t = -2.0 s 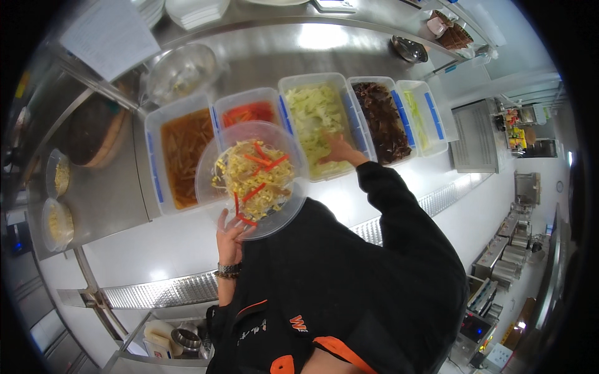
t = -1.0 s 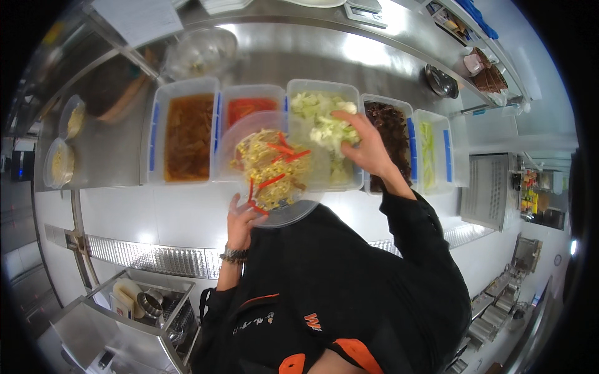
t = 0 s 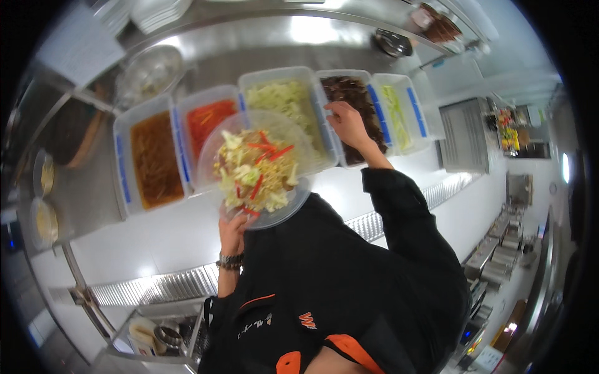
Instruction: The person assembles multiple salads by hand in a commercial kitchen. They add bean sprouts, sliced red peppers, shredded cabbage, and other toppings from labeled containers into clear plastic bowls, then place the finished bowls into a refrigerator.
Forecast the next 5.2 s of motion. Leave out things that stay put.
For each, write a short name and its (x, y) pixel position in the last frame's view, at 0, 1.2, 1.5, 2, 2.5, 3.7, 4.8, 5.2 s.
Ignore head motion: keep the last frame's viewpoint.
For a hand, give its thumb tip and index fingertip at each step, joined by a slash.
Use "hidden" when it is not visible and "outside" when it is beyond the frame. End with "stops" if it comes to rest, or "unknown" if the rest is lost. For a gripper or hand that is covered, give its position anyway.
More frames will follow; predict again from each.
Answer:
clear plastic bowl of bean sprouts and vegetables: (256, 169) (328, 153) (330, 156) (333, 157) (361, 155) (365, 152) (429, 119) (420, 118)
handful of chopped cabbage: (245, 168) (310, 151) (313, 154) (312, 153) (348, 158) (347, 152) (421, 110) hidden
left hand: (245, 218)/(231, 195) (314, 198)/(296, 177) (317, 198)/(299, 179) (318, 205)/(299, 182) (355, 195)/(336, 180) (355, 193)/(339, 175) (423, 129)/(414, 119) (396, 185)/(390, 177)
right hand: (333, 117)/(330, 108) (377, 137)/(366, 112) (368, 140)/(365, 132) (385, 134)/(384, 124) (372, 125)/(369, 107) (380, 155)/(378, 151) (445, 148)/(440, 139) (427, 138)/(423, 139)

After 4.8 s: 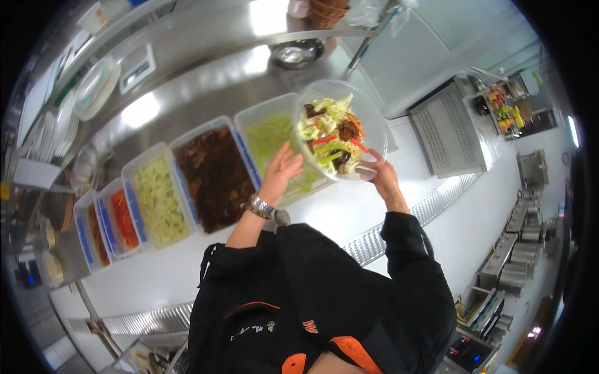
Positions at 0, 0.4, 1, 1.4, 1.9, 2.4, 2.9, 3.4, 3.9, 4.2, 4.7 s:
clear plastic bowl of bean sprouts and vegetables: (341, 130) (357, 126) (362, 122) stops
clear plastic bowl of bean sprouts and vegetables: (50, 269) (50, 269) (50, 269) (50, 269) (50, 269) (49, 264) (55, 259) (55, 255) (91, 245) (95, 245) (96, 254)
left hand: (296, 156)/(291, 144) (281, 238)/(280, 226) (212, 294)/(208, 291) (178, 323)/(176, 321) (107, 312)/(105, 312) (63, 278)/(61, 276) (61, 270)/(63, 269) (67, 280)/(69, 274) (99, 268)/(103, 257) (104, 270)/(106, 259) (104, 279)/(105, 264)
right hand: (372, 164)/(369, 151) (371, 150)/(367, 152) (167, 204)/(169, 202) (121, 244)/(117, 239) (125, 239)/(114, 223) (134, 238)/(132, 232) (134, 233)/(134, 228) (109, 230)/(111, 220) (90, 235)/(79, 223) (97, 235)/(89, 226) (101, 217)/(98, 204)

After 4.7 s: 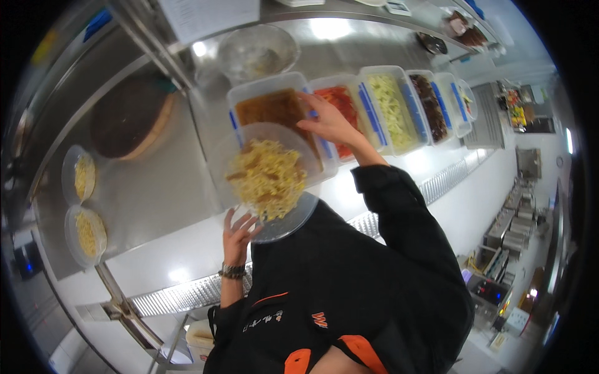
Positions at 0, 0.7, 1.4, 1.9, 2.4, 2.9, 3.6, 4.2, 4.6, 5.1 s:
clear plastic bowl of bean sprouts and vegetables: (264, 182) (303, 179) (337, 153) (337, 151) (352, 142) (377, 133) (391, 152) (399, 133) (410, 126) (421, 129)
handful of chopped cabbage: hidden hidden hidden hidden (421, 107) (359, 134) (373, 154) (389, 126) (402, 117) (412, 118)
handful of dark wood ear mushrooms: hidden hidden hidden hidden hidden hidden hidden (437, 108) (403, 121) (417, 122)
left hand: (247, 232)/(234, 208) (301, 235)/(279, 218) (326, 199)/(305, 181) (326, 197)/(308, 178) (339, 183)/(329, 162) (373, 175)/(359, 155) (395, 194)/(375, 179) (398, 167)/(386, 149) (405, 154)/(399, 139) (427, 157)/(410, 143)
right hand: (307, 118)/(303, 98) (340, 119)/(332, 113) (380, 117)/(376, 97) (379, 140)/(376, 130) (421, 114)/(419, 98) (422, 112)/(420, 99) (420, 130)/(417, 110) (447, 111)/(445, 108) (457, 122)/(452, 103) (441, 108)/(441, 99)

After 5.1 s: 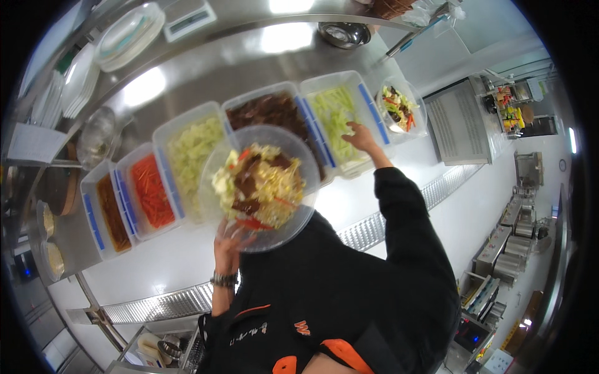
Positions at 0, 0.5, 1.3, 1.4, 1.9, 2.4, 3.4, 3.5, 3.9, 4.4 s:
clear plastic bowl of bean sprouts and vegetables: (259, 189) (264, 208) (260, 192) (254, 202) (233, 246) (224, 233) (379, 209) stops
handful of chopped cabbage: (226, 182) (231, 202) (225, 202) (218, 213) (204, 260) (190, 251) hidden hidden hidden hidden
handful of dark wood ear mushrooms: (251, 180) (255, 201) (247, 196) (239, 206) (223, 254) (209, 242) (389, 217) (389, 217) hidden hidden
left hand: (236, 239)/(228, 216) (264, 261)/(247, 240) (250, 248)/(237, 226) (244, 259)/(231, 238) (242, 295)/(229, 279) (230, 295)/(210, 272) (258, 352)/(252, 340) (253, 355)/(248, 344) (213, 372)/(209, 366) (162, 369)/(159, 365)
right hand: (340, 137)/(346, 121) (327, 132)/(325, 123) (275, 124)/(270, 114) (256, 138)/(250, 129) (238, 174)/(234, 173) (234, 208)/(209, 186) (366, 259)/(356, 255) (345, 275)/(337, 267) (165, 349)/(162, 342) (113, 340)/(111, 334)

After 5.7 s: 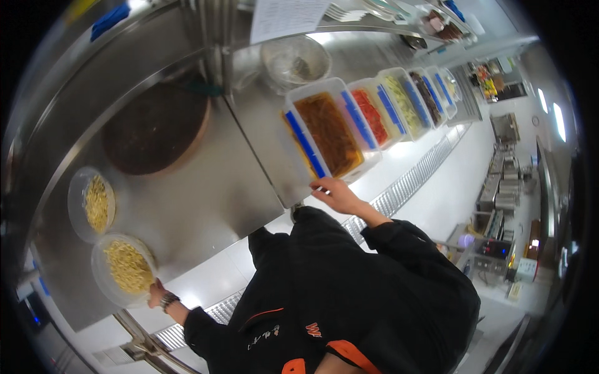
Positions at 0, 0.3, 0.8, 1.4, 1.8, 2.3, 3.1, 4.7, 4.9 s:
clear plastic bowl of bean sprouts and vegetables: (124, 268) (184, 224) (243, 175) (339, 155) (344, 154) (365, 142) (411, 130) (430, 121) (430, 122)
clear plastic bowl of bean sprouts: (128, 274) (184, 230) (238, 185) (242, 171) stops
left hand: (144, 289)/(148, 284) (206, 258)/(192, 268) (222, 220)/(221, 224) (294, 208)/(291, 208) (309, 201)/(289, 188) (344, 202)/(310, 190) (384, 176)/(357, 162) (408, 159)/(387, 151) (407, 160)/(386, 151)
right hand: (316, 192)/(314, 186) (342, 159)/(343, 151) (323, 178)/(314, 170) (370, 133)/(360, 126) (374, 123)/(364, 111) (354, 117)/(349, 100) (404, 114)/(399, 110) (378, 107)/(370, 95) (381, 103)/(374, 97)

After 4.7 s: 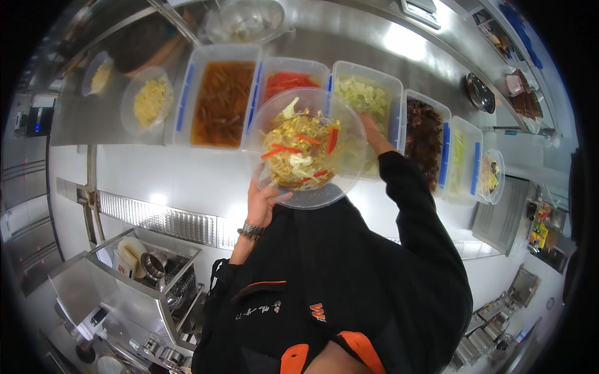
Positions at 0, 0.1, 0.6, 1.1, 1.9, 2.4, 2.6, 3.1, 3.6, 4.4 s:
clear plastic bowl of bean sprouts and vegetables: (307, 149) (307, 149) (317, 146) (349, 162) (369, 182) (383, 174) (389, 175) (391, 177) (381, 183) (383, 181)
handful of dark wood ear mushrooms: hidden hidden hidden hidden (443, 155) (393, 175) (397, 178) (403, 180) (386, 182) (389, 181)
left hand: (275, 190)/(265, 163) (274, 190)/(264, 163) (276, 181)/(273, 149) (314, 201)/(305, 168) (344, 226)/(327, 197) (355, 209)/(342, 181) (357, 207)/(346, 178) (364, 211)/(351, 182) (368, 224)/(351, 197) (364, 219)/(351, 192)
right hand: (351, 128)/(351, 110) (353, 123)/(351, 112) (365, 144)/(350, 127) (414, 169)/(420, 149) (439, 162)/(436, 150) (414, 181)/(413, 172) (425, 176)/(424, 173) (429, 200)/(430, 178) (439, 161)/(443, 146) (424, 152)/(428, 141)

